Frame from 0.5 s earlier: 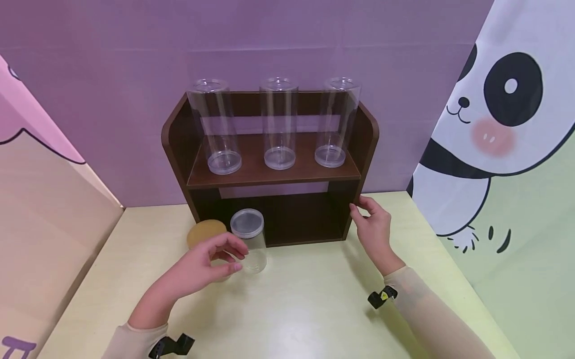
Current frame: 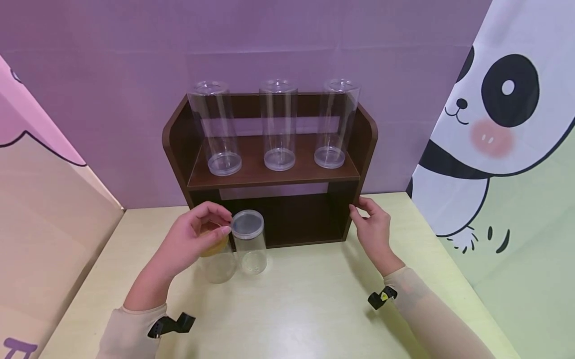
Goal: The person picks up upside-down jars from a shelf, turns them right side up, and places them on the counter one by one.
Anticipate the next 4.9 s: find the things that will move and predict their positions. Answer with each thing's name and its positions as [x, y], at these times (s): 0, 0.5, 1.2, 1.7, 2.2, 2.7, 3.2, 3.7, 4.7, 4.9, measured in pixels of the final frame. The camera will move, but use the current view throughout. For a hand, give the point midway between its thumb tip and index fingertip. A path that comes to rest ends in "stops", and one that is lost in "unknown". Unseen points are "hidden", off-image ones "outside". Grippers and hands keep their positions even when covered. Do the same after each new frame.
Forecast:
tall clear plastic jar: [217, 130] [217, 130] [217, 130] [217, 130] [218, 131] [222, 134] [231, 144] [251, 166] [286, 219] [288, 228]
left hand: [224, 223] [219, 190] [210, 152] [211, 143] [210, 143] [217, 147] [223, 158] [241, 181] [276, 231] [278, 238]

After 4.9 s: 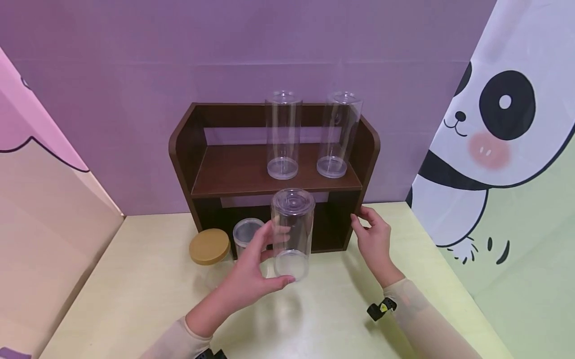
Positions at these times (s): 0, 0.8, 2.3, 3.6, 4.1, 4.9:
tall clear plastic jar: [292, 235] [295, 252] [303, 260] [297, 258] [290, 255] [285, 251]
left hand: [281, 246] [283, 262] [287, 278] [257, 263] [248, 255] [243, 239]
right hand: [343, 212] [335, 216] [297, 233] [324, 245] [319, 247] [308, 260]

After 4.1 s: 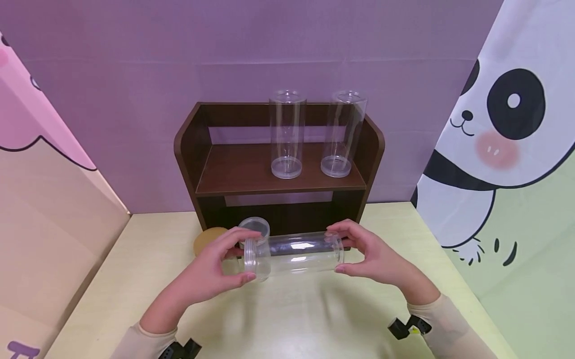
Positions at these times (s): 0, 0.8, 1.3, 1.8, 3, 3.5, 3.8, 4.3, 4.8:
tall clear plastic jar: [294, 254] [288, 250] [291, 262] [296, 267] [292, 262] [290, 252] [288, 246] [287, 247] [286, 251]
left hand: [252, 254] [246, 238] [268, 240] [287, 240] [263, 233] [253, 229] stops
right hand: [322, 247] [312, 259] [299, 272] [295, 274] [287, 266] [286, 258] [284, 253] [282, 252] [280, 258]

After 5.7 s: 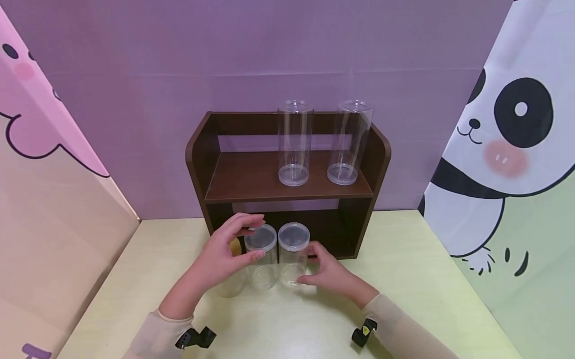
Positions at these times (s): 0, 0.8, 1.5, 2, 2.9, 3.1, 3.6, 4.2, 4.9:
tall clear plastic jar: [295, 144] [295, 144] [295, 144] [295, 144] [295, 144] [295, 144] [294, 143] [295, 144] [285, 164]
left hand: [257, 235] [258, 234] [259, 233] [259, 231] [274, 168] [277, 161] [284, 156] [287, 158] [280, 183]
right hand: [291, 262] [348, 225] [362, 201] stops

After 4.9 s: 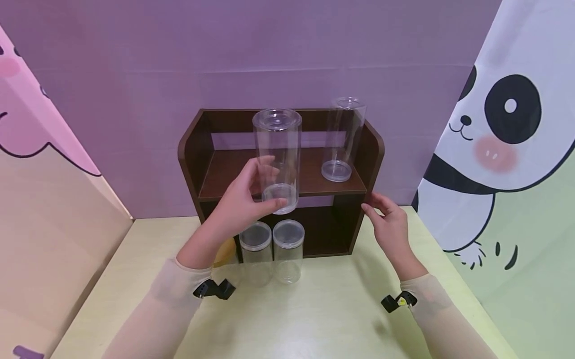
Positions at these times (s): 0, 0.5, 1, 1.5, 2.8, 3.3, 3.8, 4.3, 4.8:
tall clear plastic jar: [279, 163] [273, 202] [278, 237] [281, 250] [297, 263] [298, 263] [301, 262] [306, 257] [297, 254]
left hand: [274, 181] [269, 220] [272, 252] [274, 268] [287, 274] [290, 275] [287, 280] [275, 274] [257, 258]
right hand: [355, 199] [355, 199] [355, 199] [358, 198] [289, 238] [288, 239] [296, 237] [320, 234] [323, 239]

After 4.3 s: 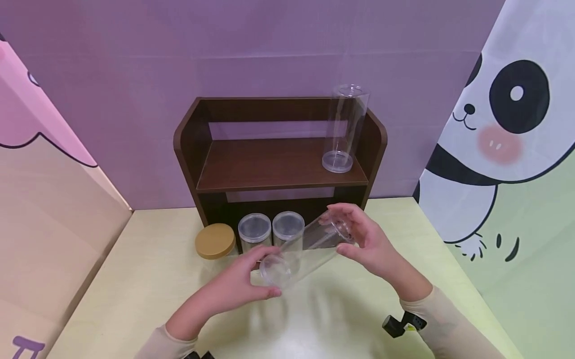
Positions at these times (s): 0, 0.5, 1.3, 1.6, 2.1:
tall clear plastic jar: [306, 250] [296, 247] [291, 242] [296, 244] [295, 250]
left hand: [275, 267] [256, 251] [247, 240] [248, 235] [253, 231]
right hand: [321, 227] [323, 232] [321, 236] [325, 243] [317, 257]

